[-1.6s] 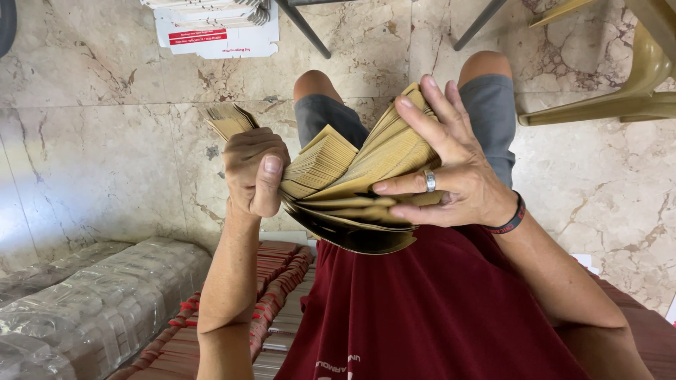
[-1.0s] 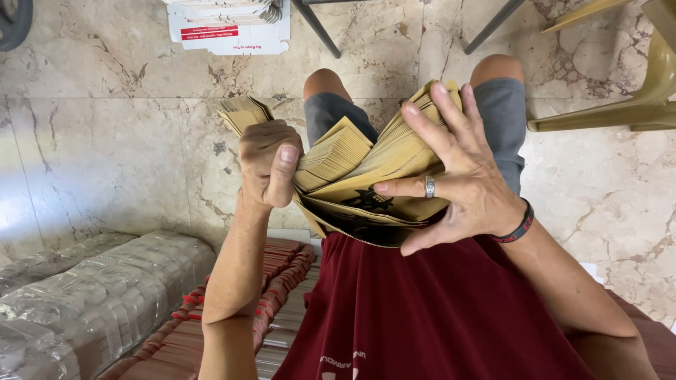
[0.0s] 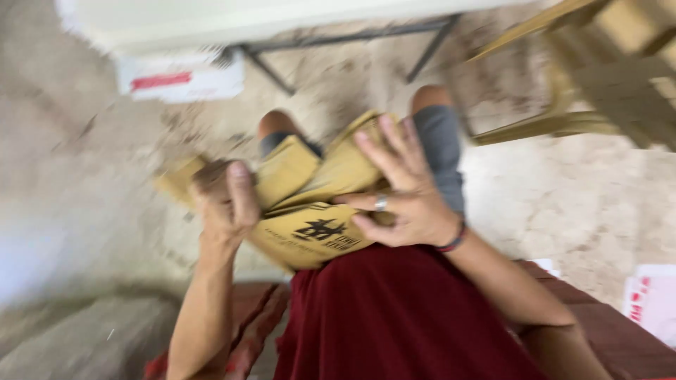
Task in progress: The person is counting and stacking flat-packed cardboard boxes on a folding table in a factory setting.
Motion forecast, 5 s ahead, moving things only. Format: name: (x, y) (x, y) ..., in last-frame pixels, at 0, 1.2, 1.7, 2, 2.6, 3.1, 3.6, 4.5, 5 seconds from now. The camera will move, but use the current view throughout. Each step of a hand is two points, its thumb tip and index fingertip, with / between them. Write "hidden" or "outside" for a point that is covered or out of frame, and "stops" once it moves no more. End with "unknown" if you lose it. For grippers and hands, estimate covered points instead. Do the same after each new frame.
bundle of flat brown printed boxes: (306, 206) (332, 169) (297, 169) outside outside outside stops
left hand: (238, 165)/(241, 199) (286, 152)/(276, 155) (232, 204)/(206, 172) outside outside outside outside outside outside
right hand: (348, 215)/(338, 194) (376, 119)/(383, 120) (390, 157)/(385, 121) outside outside outside outside unknown

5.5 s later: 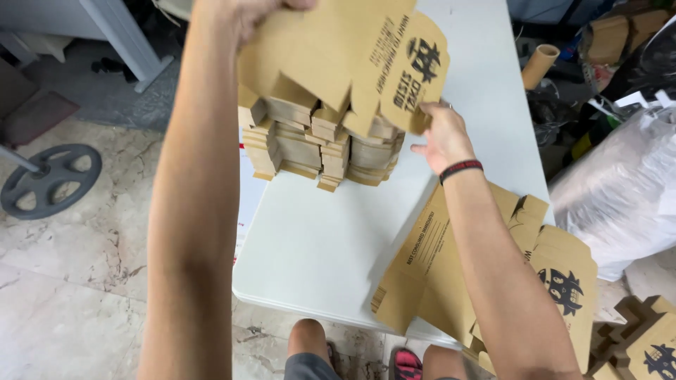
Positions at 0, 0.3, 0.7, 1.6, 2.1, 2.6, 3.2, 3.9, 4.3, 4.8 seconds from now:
bundle of flat brown printed boxes: (343, 53) (433, 161) (374, 371) outside outside outside outside outside outside outside
left hand: (329, 2)/(318, 11) (329, 175)/(312, 115) outside outside outside outside outside outside outside outside
right hand: (421, 102)/(430, 94) (525, 193)/(522, 175) outside (356, 376)/outside outside outside outside outside outside outside

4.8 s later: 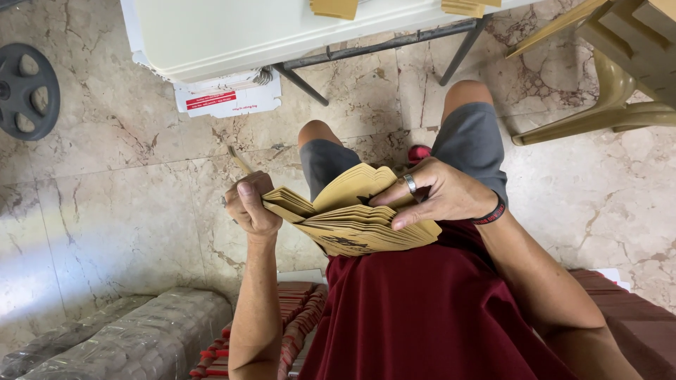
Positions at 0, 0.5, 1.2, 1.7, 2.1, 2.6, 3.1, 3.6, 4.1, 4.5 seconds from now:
left hand: (242, 185)/(270, 211) (246, 181)/(272, 207) (247, 178)/(273, 205) (249, 177)/(274, 204) (251, 175)/(276, 202) (251, 177)/(276, 204) (254, 174)/(277, 202) (255, 173)/(278, 200) (272, 180)/(288, 198) (271, 188)/(270, 181)
right hand: (394, 225)/(374, 204) (389, 200)/(367, 183) (389, 227)/(366, 198) (388, 207)/(366, 178) (384, 236)/(363, 203) (384, 231)/(366, 204) (384, 223)/(362, 203) (380, 230)/(364, 202) (388, 221)/(403, 161) (406, 223)/(382, 188)

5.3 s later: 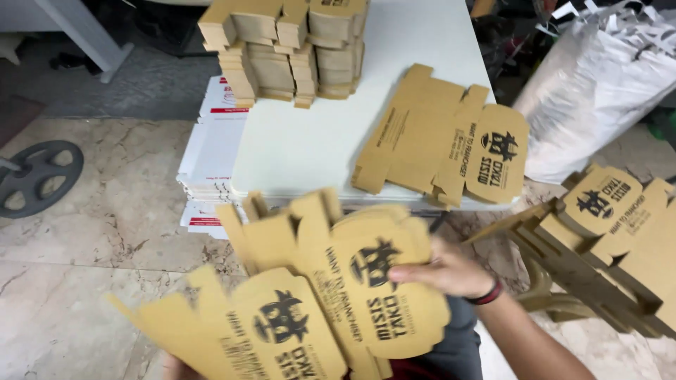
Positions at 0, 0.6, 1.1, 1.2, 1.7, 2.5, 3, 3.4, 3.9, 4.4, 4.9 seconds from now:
bundle of flat brown printed boxes: (441, 139) (441, 139) (441, 139) (441, 139) (454, 182) hidden hidden hidden hidden hidden hidden
bundle of flat brown printed boxes: (343, 274) (447, 149) (442, 145) (440, 148) (431, 169) (445, 160) (442, 95) (434, 100) (448, 101) (454, 92) (448, 89)
thin batch of flat brown boxes: hidden outside (286, 3) stops
right hand: (395, 277)/(379, 255) (507, 143)/(501, 146) (515, 134)/(540, 167) (542, 129)/(546, 179) (400, 227)/(389, 226) (478, 186)/(488, 177) (476, 137)/(481, 117) (485, 159)/(494, 148) (494, 148)/(506, 133) (440, 69)/(475, 3) (448, 87)/(472, 79)

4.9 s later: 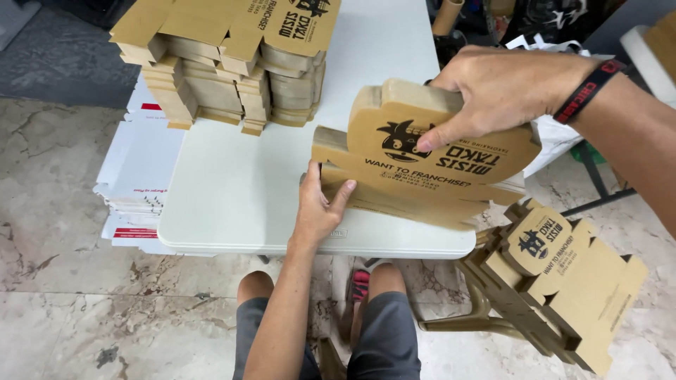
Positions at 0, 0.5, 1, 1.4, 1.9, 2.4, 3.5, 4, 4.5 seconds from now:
bundle of flat brown printed boxes: (423, 158) (538, 173) (575, 333) (595, 258) (561, 258) (574, 259) (564, 254) stops
left hand: (353, 180)/(338, 161) (363, 198)/(407, 187) (534, 287)/(510, 261) (559, 217)/(541, 200) (531, 232)/(522, 214) (548, 226)/(536, 221) (282, 342)/(286, 329) (196, 149)/(212, 144) unknown
right hand: (421, 149)/(446, 139) outside (662, 371)/(639, 370) outside/(668, 302) (617, 297)/(608, 309) (624, 286)/(625, 305) outside (360, 251)/(368, 250) (399, 179)/(406, 187)

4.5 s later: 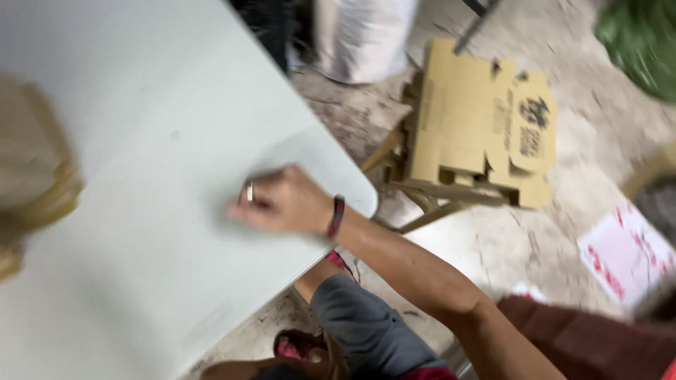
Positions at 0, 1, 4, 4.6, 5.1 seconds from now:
bundle of flat brown printed boxes: hidden outside outside (127, 233) (158, 213)
right hand: (242, 216)/(259, 213) outside outside (119, 184)/(111, 81) outside

